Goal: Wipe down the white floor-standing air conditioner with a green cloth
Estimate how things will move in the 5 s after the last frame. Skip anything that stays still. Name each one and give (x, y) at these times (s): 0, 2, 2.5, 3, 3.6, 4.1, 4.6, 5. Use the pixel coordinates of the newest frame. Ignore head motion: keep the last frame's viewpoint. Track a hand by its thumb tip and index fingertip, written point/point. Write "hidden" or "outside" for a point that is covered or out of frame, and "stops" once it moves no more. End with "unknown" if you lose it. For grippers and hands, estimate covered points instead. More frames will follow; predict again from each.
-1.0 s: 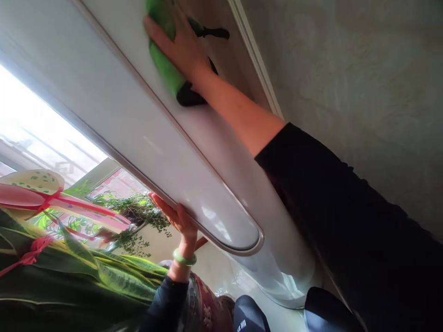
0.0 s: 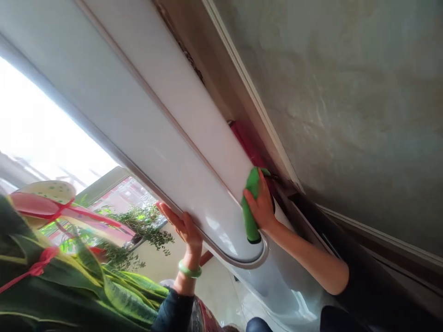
green cleaning cloth: (252, 203) hidden (252, 211) (259, 189) (266, 215) (264, 213) (266, 215) (261, 215)
flattened brown cardboard: (306, 224) (306, 224) (306, 224) (306, 224) outside outside (397, 322) (353, 292)

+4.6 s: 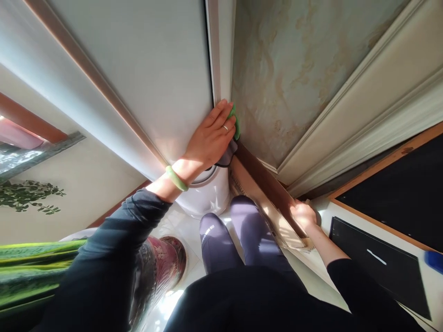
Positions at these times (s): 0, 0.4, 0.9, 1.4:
green cleaning cloth: (231, 134) (232, 131) (229, 97) outside
flattened brown cardboard: (274, 187) (288, 170) (288, 170) hidden
left hand: (229, 134)/(239, 127) (229, 139)/(248, 114) (98, 114)/outside (85, 109)/outside

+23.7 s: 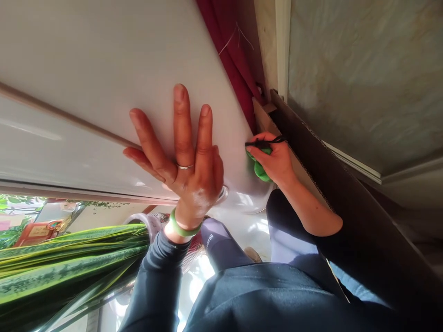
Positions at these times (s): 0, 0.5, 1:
left hand: (220, 149)/(206, 105) (221, 149)/(209, 100) (216, 151)/(215, 100)

